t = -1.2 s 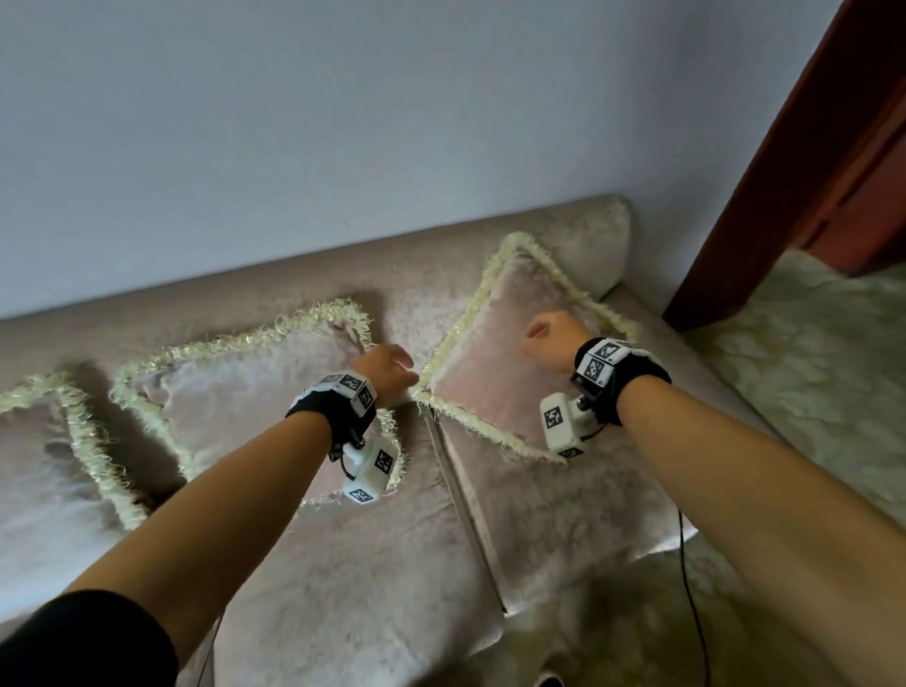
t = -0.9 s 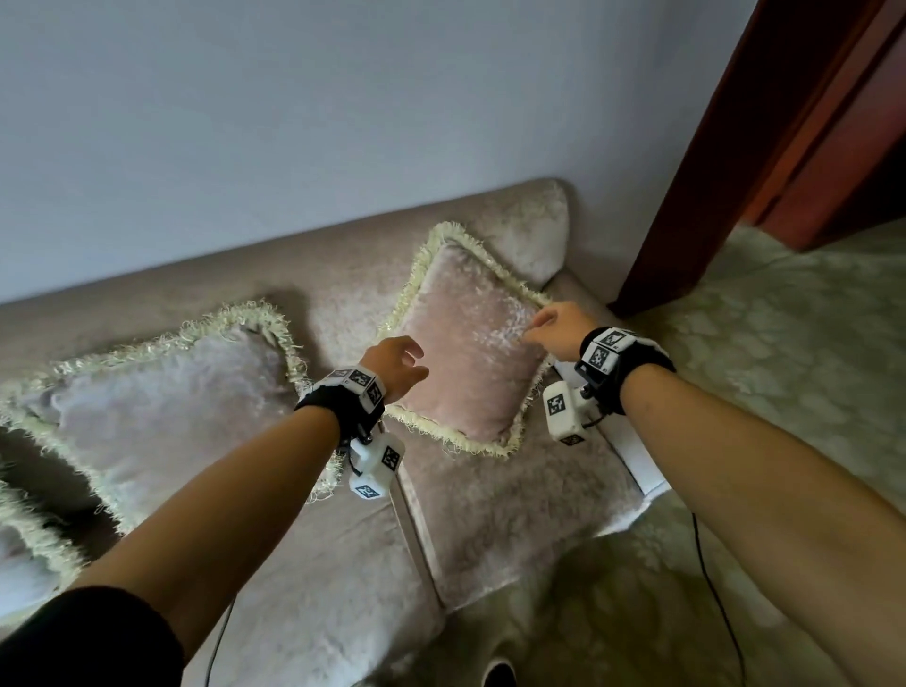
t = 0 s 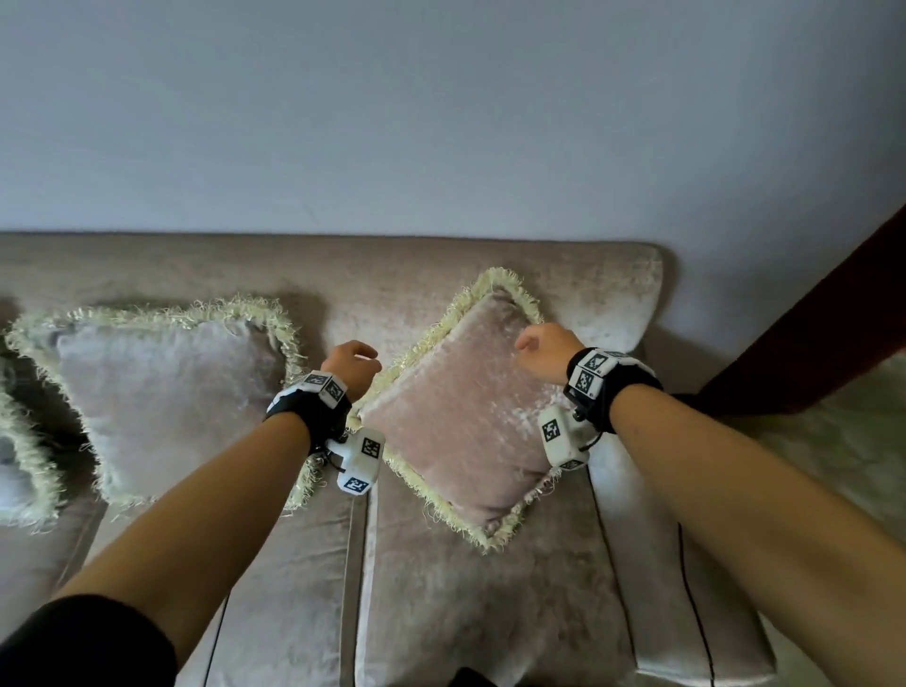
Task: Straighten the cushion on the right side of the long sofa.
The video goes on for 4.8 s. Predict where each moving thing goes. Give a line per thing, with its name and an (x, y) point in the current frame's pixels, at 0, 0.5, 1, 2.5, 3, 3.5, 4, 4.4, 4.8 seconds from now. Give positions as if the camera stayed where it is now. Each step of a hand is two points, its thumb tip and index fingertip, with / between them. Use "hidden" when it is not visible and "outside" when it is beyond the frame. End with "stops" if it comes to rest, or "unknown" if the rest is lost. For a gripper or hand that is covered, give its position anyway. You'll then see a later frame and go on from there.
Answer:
pink velvet cushion with cream fringe: (470, 408) (470, 408) (486, 404) (497, 422) (495, 384) (482, 418) (481, 388) (481, 378) (479, 379)
left hand: (375, 365)/(376, 358) (401, 376)/(396, 371) (407, 379)/(397, 369) (405, 397)/(400, 401) (424, 305)/(428, 295) (421, 353)/(417, 348) (410, 329)/(407, 323) (403, 319)/(399, 318) (400, 318)/(401, 320)
right hand: (521, 354)/(513, 353) (508, 327)/(508, 323) (492, 304)/(489, 303) (543, 353)/(554, 332) (587, 330)/(605, 324) (547, 352)/(556, 347) (545, 323)/(555, 310) (547, 310)/(556, 299) (546, 318)/(555, 308)

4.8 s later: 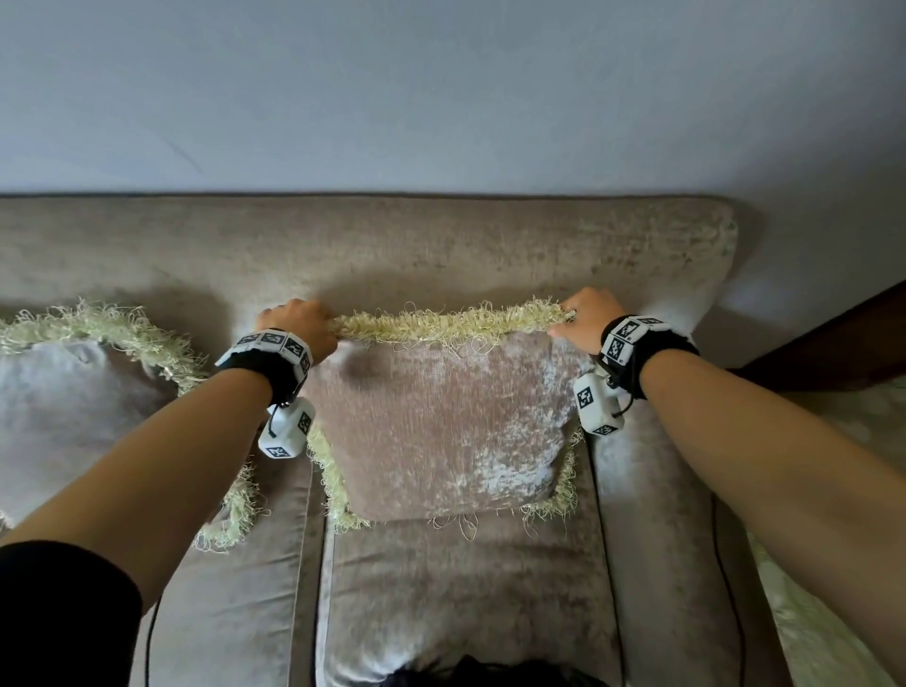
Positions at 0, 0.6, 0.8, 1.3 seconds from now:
left hand: (329, 329)/(333, 329) (383, 350)/(381, 299) (426, 411)/(424, 332) (390, 385)/(396, 341)
right hand: (549, 327)/(565, 305) (530, 333)/(526, 284) (481, 397)/(476, 320) (502, 379)/(491, 336)

